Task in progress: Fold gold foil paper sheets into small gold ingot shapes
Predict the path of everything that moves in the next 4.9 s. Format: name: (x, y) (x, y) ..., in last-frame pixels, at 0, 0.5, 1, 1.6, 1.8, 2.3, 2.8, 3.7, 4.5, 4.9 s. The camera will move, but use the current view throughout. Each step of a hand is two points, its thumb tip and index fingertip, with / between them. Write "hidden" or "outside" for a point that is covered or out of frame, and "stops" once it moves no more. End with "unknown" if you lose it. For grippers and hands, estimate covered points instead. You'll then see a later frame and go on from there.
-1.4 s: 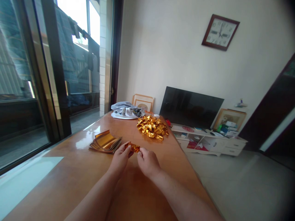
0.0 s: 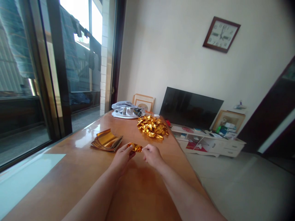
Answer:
folded gold foil ingot: (136, 148) (144, 140) (149, 136) hidden hidden hidden hidden hidden hidden hidden
left hand: (135, 146)/(135, 145) (133, 145)/(131, 144) (128, 144)/(126, 144) (125, 143)/(124, 143) (124, 143)/(123, 143) (124, 144)/(123, 144) (124, 144)/(123, 144) (109, 142)/(110, 143) (107, 141)/(106, 142) (111, 148)/(111, 146)
right hand: (144, 150)/(144, 153) (149, 145)/(150, 148) (150, 138)/(150, 139) (147, 143)/(147, 143) (147, 146)/(146, 145) (138, 136)/(139, 136) (147, 145)/(146, 145) (147, 171)/(152, 180) (145, 177)/(147, 181) (145, 177)/(147, 182)

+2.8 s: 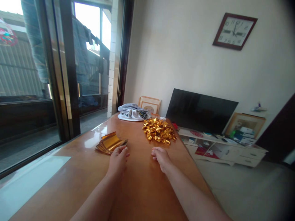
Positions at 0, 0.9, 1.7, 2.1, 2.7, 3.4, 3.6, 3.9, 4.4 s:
gold foil sheet with white back: (111, 141) (111, 141) (111, 141) (111, 141) (111, 141) (111, 141) (112, 140) (114, 142) (136, 144)
left hand: (128, 148)/(127, 148) (113, 146)/(115, 147) (111, 145)/(110, 146) (116, 152)/(115, 150) (114, 150)/(114, 152) (112, 148)/(111, 150) (111, 148)/(109, 149) (110, 146)/(107, 147) (134, 145)/(129, 144)
right hand: (153, 150)/(151, 150) (152, 180)/(158, 190) (150, 186)/(152, 192) (150, 187)/(152, 192) (150, 187)/(153, 192) (150, 187)/(153, 192) (150, 187)/(153, 192) (150, 187)/(153, 191) (157, 174)/(155, 169)

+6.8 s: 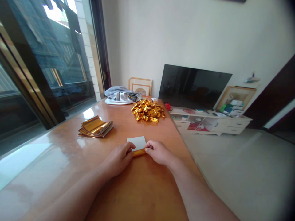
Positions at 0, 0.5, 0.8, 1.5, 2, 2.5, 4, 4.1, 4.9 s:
gold foil sheet with white back: (137, 146) (138, 145) (140, 142) (144, 143) (136, 145) stops
left hand: (132, 153)/(134, 150) (134, 153)/(138, 152) (140, 163)/(146, 163) (132, 149)/(136, 148) (133, 153)/(134, 150) (131, 151)/(132, 148) (130, 153)/(126, 156) stops
right hand: (146, 150)/(146, 152) (147, 149)/(147, 145) (149, 145)/(149, 142) (148, 151)/(148, 151) (147, 148)/(148, 152) (146, 149)/(149, 153) (146, 152)/(150, 155) stops

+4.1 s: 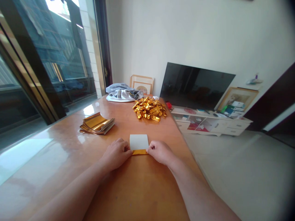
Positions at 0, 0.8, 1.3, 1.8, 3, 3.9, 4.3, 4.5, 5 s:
left hand: (131, 151)/(127, 154) (130, 149)/(127, 153) (130, 151)/(127, 154) (130, 151)/(135, 150) (138, 158)/(147, 157) (136, 158)/(144, 160) (130, 157)/(133, 160) (129, 157)/(132, 160) (127, 156)/(130, 160)
right hand: (148, 150)/(151, 154) (149, 151)/(151, 154) (148, 152)/(151, 154) (148, 152)/(151, 154) (152, 166)/(147, 161) (152, 161)/(148, 160) (153, 164)/(147, 154) (153, 164)/(146, 155) (153, 162)/(150, 160)

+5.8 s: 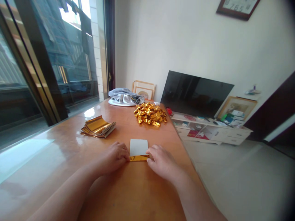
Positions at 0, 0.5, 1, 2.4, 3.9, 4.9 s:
gold foil sheet with white back: (139, 150) (139, 150) (139, 150) (139, 143) (142, 157) (140, 151)
left hand: (126, 158)/(130, 164) (131, 159)/(130, 162) (130, 158)/(131, 159) (132, 148)/(130, 136) (131, 163)/(130, 164) (133, 158)/(125, 161)
right hand: (151, 159)/(147, 155) (149, 161)/(145, 154) (147, 159)/(148, 158) (146, 153)/(145, 149) unknown

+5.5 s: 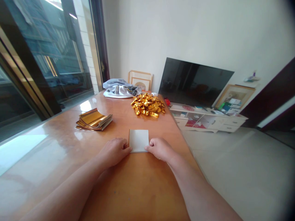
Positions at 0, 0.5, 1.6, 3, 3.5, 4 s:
left hand: (131, 148)/(124, 151) (130, 148)/(124, 152) (132, 149)/(138, 150) (137, 154)/(145, 153) (136, 154)/(143, 154) (130, 152)/(137, 156)
right hand: (146, 149)/(152, 152) (146, 149)/(152, 153) (146, 149)/(152, 152) (149, 158)/(145, 157) (153, 151)/(151, 153) (149, 158)/(146, 156)

